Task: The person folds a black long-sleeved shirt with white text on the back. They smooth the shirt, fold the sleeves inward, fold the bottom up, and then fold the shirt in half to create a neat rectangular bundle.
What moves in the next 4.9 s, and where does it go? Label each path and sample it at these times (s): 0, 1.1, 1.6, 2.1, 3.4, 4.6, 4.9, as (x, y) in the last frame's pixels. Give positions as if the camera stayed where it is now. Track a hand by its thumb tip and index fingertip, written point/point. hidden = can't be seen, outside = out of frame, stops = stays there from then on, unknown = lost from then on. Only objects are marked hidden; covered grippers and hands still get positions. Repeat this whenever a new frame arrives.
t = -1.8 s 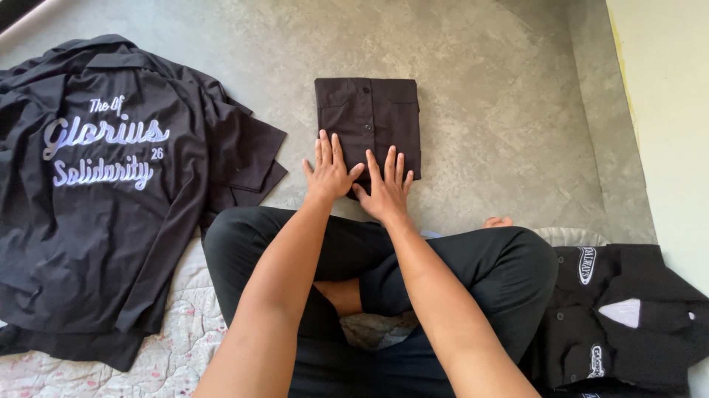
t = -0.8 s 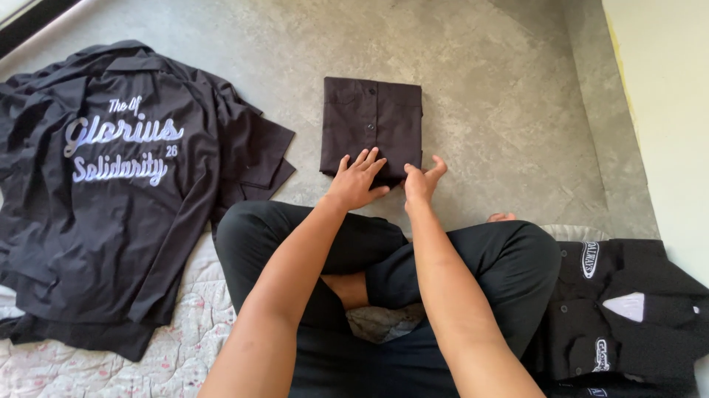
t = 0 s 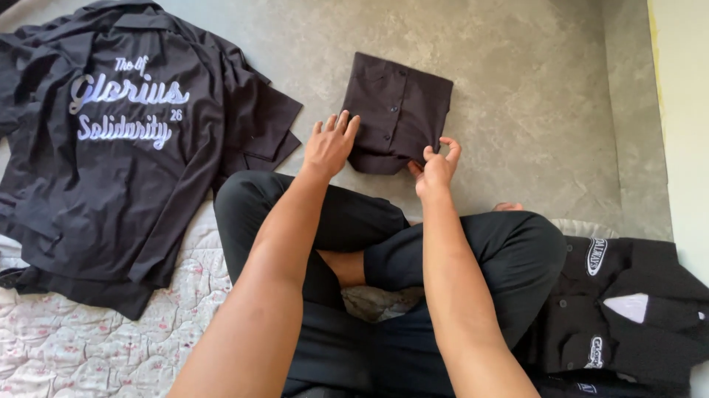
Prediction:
folded black collared shirt with white patches: (397, 113) (395, 103) (381, 129) (377, 142) (382, 135) (360, 118) (358, 116)
left hand: (340, 148)/(357, 118) (342, 106)/(337, 107) (332, 100)/(331, 111) (332, 93)/(338, 109) (330, 127)/(330, 127) (367, 148)/(374, 122) (387, 178)/(385, 124)
right hand: (431, 148)/(444, 138) (441, 131)/(443, 125) (439, 127)/(437, 150) (435, 124)/(433, 129) (426, 145)/(430, 145) (378, 158)/(394, 149) (413, 144)/(417, 144)

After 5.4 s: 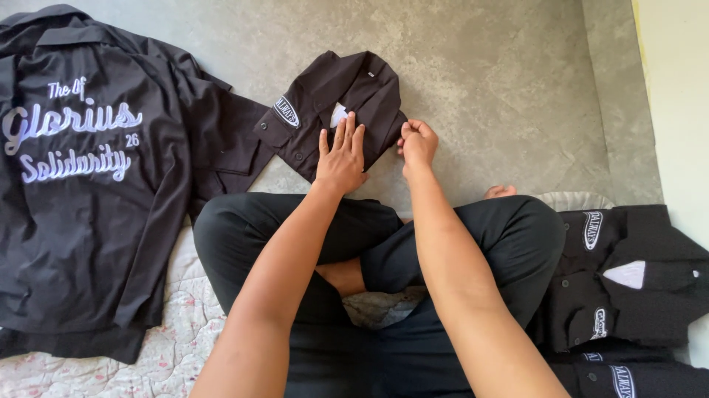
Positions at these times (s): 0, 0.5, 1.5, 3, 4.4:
folded black collared shirt with white patches: (335, 117) (335, 118) (337, 115) (372, 124) (371, 125)
left hand: (366, 176)/(361, 126) (367, 178)/(359, 130) (379, 176)/(358, 132) (360, 161)/(363, 152) (324, 141)/(311, 139)
right hand: (406, 126)/(402, 125) (411, 125)/(412, 117) (408, 124)/(413, 122) (360, 168)/(374, 126) (408, 133)/(421, 138)

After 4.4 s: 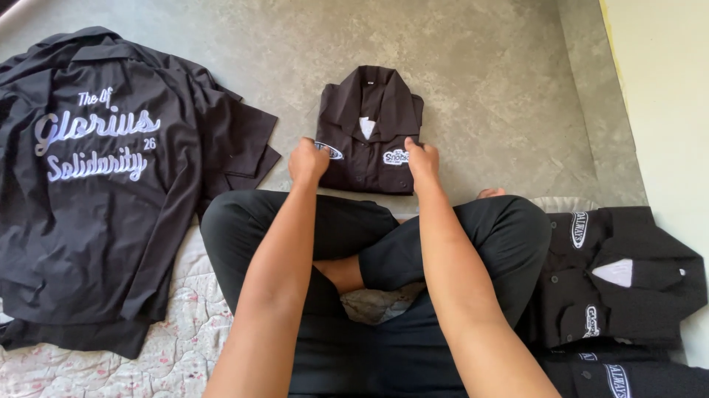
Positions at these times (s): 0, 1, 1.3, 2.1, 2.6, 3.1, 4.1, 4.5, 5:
folded black collared shirt with white patches: (369, 133) (371, 135) (377, 129) (512, 107) (663, 263) (623, 285) (613, 272) stops
left hand: (325, 147)/(313, 146) (324, 136)/(325, 132) (328, 133)/(329, 125) (476, 91)/(487, 78) (657, 221)/(666, 202) (602, 239)/(606, 222) (623, 324)/(644, 272) (598, 330)/(624, 264) (604, 326)/(623, 263)
right hand: (402, 139)/(415, 145) (410, 136)/(406, 140) (416, 132)/(420, 127) (585, 128)/(576, 117) (697, 321)/(691, 313) (651, 340)/(655, 335) (650, 291)/(691, 278) (645, 264)/(689, 252) (634, 262)/(676, 251)

